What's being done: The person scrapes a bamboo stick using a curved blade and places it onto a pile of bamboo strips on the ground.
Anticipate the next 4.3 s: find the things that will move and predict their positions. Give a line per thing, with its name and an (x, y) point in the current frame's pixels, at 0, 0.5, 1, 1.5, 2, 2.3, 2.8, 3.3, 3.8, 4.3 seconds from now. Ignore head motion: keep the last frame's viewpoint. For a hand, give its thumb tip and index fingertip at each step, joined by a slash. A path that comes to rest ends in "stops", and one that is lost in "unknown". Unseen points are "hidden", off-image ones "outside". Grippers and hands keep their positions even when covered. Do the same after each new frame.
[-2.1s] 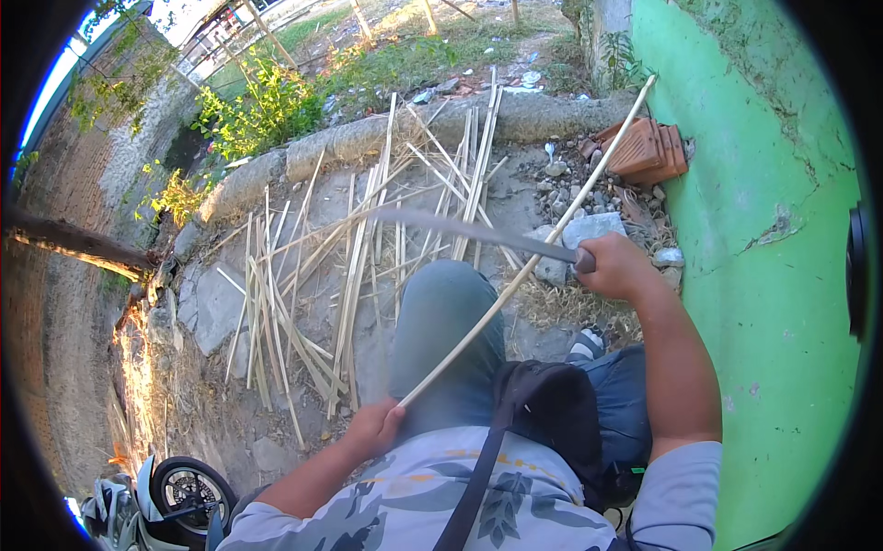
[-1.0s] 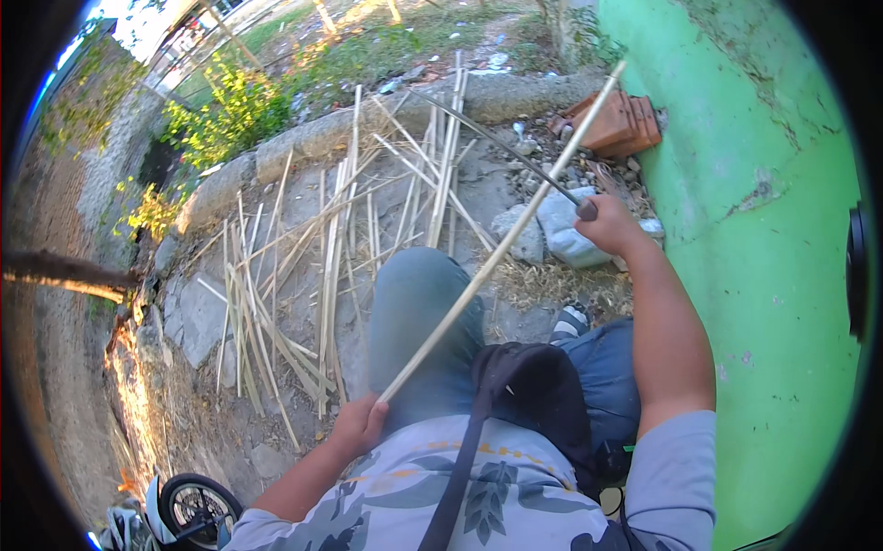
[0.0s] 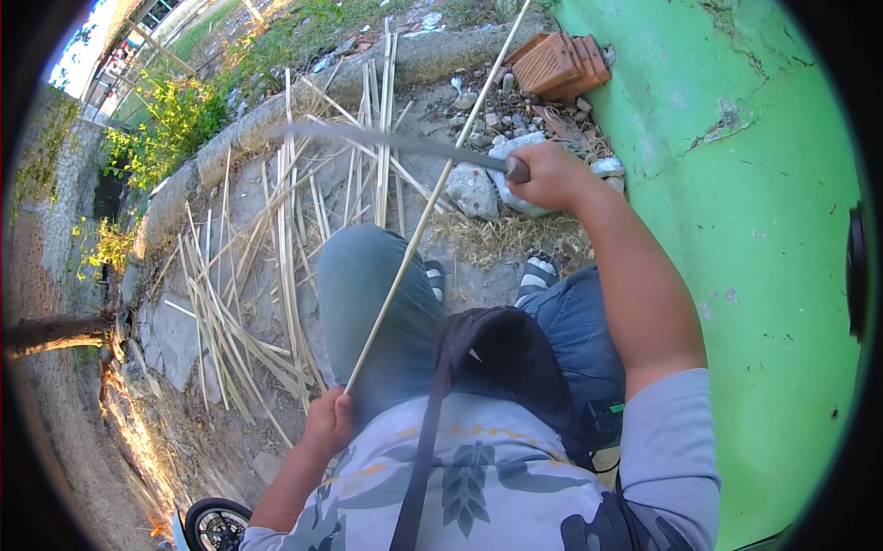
long thin bamboo stick: (439, 190) (460, 188) (417, 207) (444, 217) (447, 215) (443, 216) (432, 215) (433, 213) (426, 216) (424, 213)
curved machete: (407, 142) (396, 206) (373, 164) (374, 181) (371, 196) (370, 184) (370, 203) (381, 187) (369, 204) (390, 169)
right hand: (513, 184)/(514, 177) (508, 203)/(509, 191) (502, 187)/(513, 174) (498, 196)/(504, 180) (492, 204)/(498, 189) (489, 202)/(498, 191) (493, 199)/(494, 192) (501, 193)/(503, 185) (491, 200)/(495, 195) (502, 193)/(503, 186)

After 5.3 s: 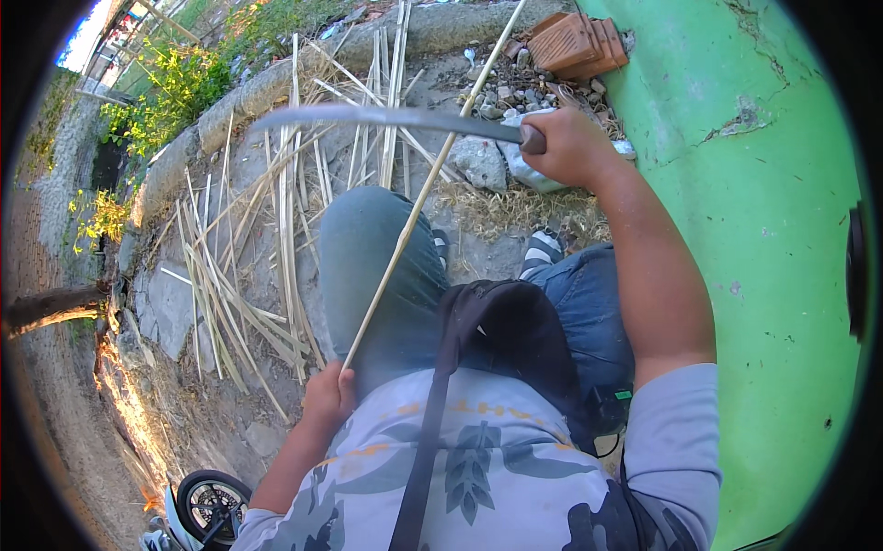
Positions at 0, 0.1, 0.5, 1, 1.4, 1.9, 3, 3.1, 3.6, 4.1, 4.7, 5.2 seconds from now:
long thin bamboo stick: (430, 179) (441, 179) (432, 175) (434, 172) (441, 168) (442, 168) (457, 179) (460, 177) (455, 180) (450, 178) (457, 173) (464, 173)
curved machete: (402, 117) (418, 121) (410, 102) (433, 77) (445, 77) (487, 49) (419, 150) (423, 137) (412, 130) (401, 139) (433, 99) (467, 59)
right hand: (526, 149)/(533, 142) (533, 152)/(538, 144) (527, 150)/(534, 135) (549, 130)/(556, 125) (555, 131)/(564, 126) (567, 127)/(577, 123) (547, 156)/(549, 146) (545, 160)/(547, 156) (533, 157)/(535, 151) (528, 163)/(530, 155) (540, 148)/(546, 146) (552, 137)/(553, 132)

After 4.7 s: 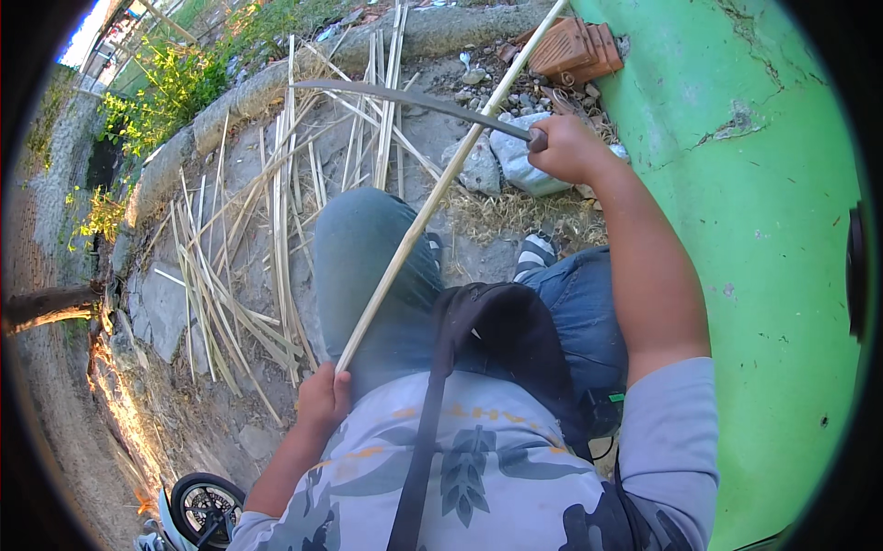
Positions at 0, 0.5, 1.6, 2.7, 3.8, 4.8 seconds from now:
long thin bamboo stick: (448, 176) (455, 175) hidden (431, 171) (431, 173) (438, 167)
curved machete: (425, 102) (460, 63) (382, 170) (392, 148) (418, 116) (486, 37)
right hand: (531, 150)/(537, 149) (543, 140)/(544, 134) (512, 168)/(514, 163) (512, 176)/(516, 168) (531, 147)/(539, 139) (525, 122)/(535, 119)

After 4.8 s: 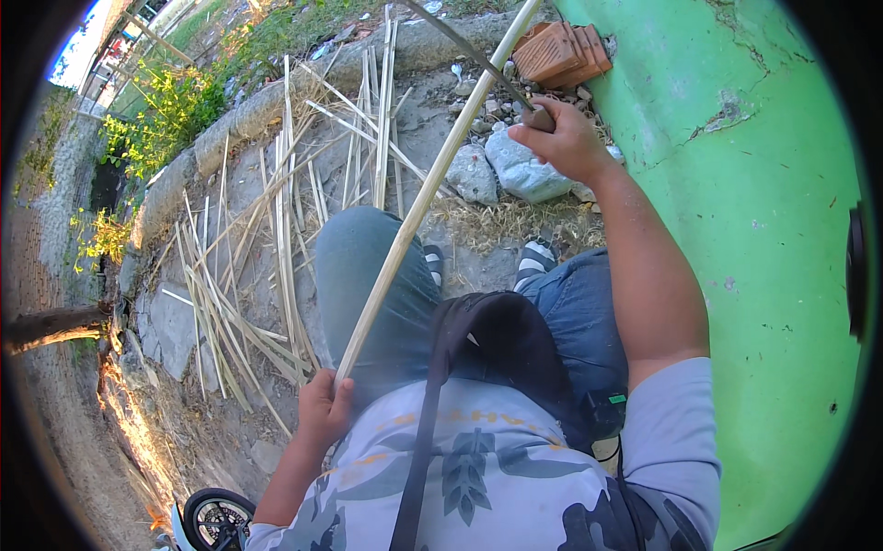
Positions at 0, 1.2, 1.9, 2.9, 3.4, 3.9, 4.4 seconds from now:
long thin bamboo stick: (432, 180) (430, 193) (416, 184) (408, 213) (407, 211) (406, 213) (411, 208)
curved machete: (469, 50) (465, 44) (377, 154) (359, 200) (357, 188) (356, 198) (362, 192)
left hand: (351, 380)/(344, 389) (367, 366)/(363, 357) (380, 342)/(367, 349) (352, 353)/(348, 368) stops
right hand: (513, 131)/(523, 127) (475, 144)/(464, 145) (491, 179)/(492, 163) (474, 193)/(477, 185) (470, 201)/(471, 195) stops

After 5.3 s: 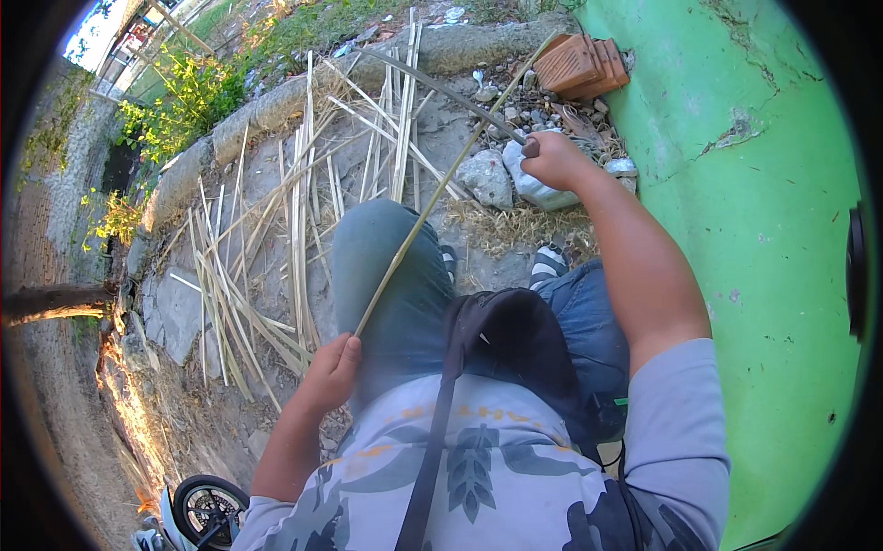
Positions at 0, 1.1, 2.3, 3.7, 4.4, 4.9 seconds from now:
long thin bamboo stick: (433, 201) (435, 192) (438, 187) (437, 186) (462, 171) (448, 163)
curved machete: (458, 99) (393, 169) (382, 201) (433, 118) (422, 129) (476, 68)
left hand: (355, 339)/(354, 361) (371, 336)/(376, 348) (372, 339)/(372, 348) (372, 341)/(370, 349) (353, 352)/(351, 359) (337, 359)/(337, 366)
right hand: (520, 165)/(520, 157) (498, 191)/(500, 182) (497, 186)/(496, 183) (532, 152)/(529, 145) (532, 153)/(532, 147) (557, 135)/(558, 130)

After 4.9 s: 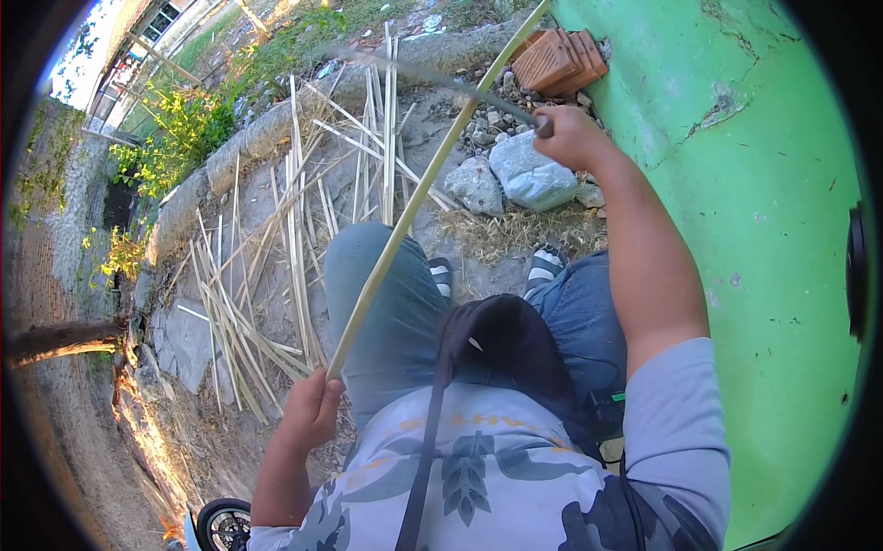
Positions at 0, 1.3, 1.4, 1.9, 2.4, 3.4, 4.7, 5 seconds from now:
long thin bamboo stick: (428, 180) (415, 196) (412, 200) (418, 201) (416, 193) (409, 195) (411, 192) (412, 201)
curved machete: (446, 81) (386, 115) (353, 181) (349, 195) (346, 174) (346, 174) (376, 139) (364, 172)
left hand: (337, 381)/(338, 387) (401, 341)/(381, 329) (407, 337)/(386, 322) (423, 321)/(400, 302) (430, 289)/(406, 274) (430, 271)/(404, 260) (421, 281)/(392, 273) (429, 284)/(396, 279)
right hand: (534, 139)/(536, 133) (494, 160)/(494, 154) (483, 175)/(482, 166) (480, 189)/(478, 179) (480, 183)/(479, 173) (473, 183)/(475, 177) (499, 160)/(497, 153) (491, 177)/(489, 168)

